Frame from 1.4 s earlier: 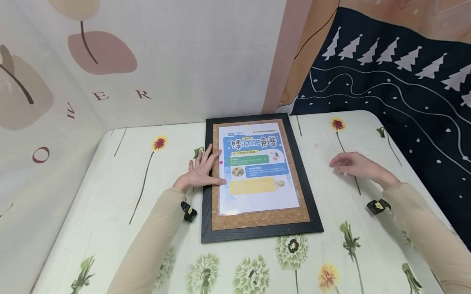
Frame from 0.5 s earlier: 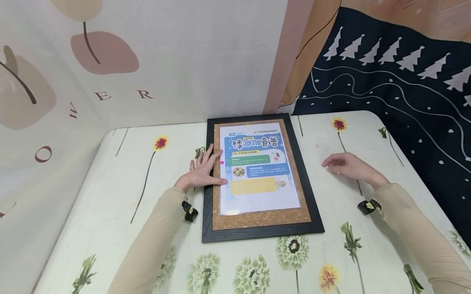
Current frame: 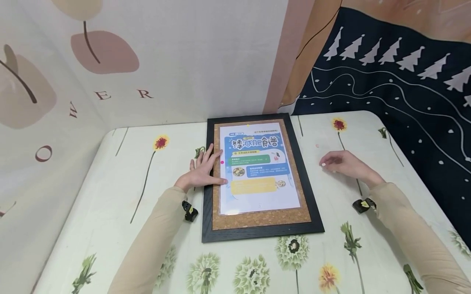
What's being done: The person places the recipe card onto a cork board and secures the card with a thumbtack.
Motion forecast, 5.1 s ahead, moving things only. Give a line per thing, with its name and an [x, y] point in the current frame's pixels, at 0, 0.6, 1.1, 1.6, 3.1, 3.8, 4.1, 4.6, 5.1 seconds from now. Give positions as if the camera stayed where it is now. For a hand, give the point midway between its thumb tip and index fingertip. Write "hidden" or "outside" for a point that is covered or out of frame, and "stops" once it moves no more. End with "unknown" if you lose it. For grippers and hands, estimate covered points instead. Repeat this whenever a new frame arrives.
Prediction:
white thumbtack: [324, 165] [320, 161] [312, 158] [302, 157] [288, 159] stops
right hand: [317, 166] [313, 162] [306, 159] [296, 157] [281, 159] stops

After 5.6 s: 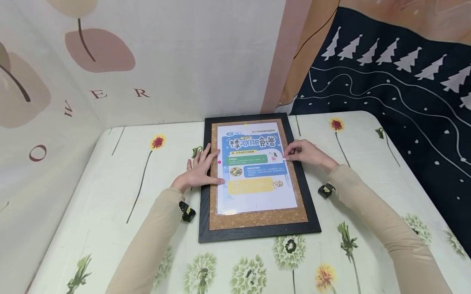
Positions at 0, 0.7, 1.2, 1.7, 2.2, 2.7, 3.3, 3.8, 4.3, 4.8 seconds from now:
right hand: [280, 157] [276, 159] [278, 157] [280, 156] [281, 156] [283, 151] [299, 141] [311, 139] [309, 145] [308, 142]

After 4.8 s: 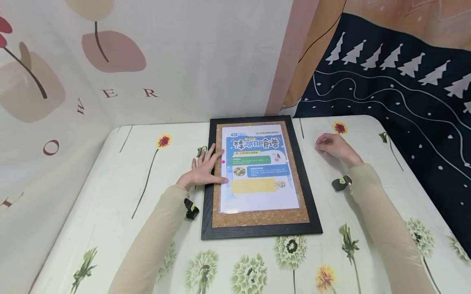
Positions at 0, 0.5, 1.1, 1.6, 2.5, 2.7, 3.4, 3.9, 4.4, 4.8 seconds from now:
pale pink thumbtack: [317, 147] [309, 143] [306, 141] [299, 141] [287, 151] [283, 155] [273, 173] [264, 182] [260, 195] [260, 199]
right hand: [311, 145] [304, 141] [299, 139] [294, 140] [281, 152] [278, 156] [267, 172] [259, 182] [254, 195] [254, 201]

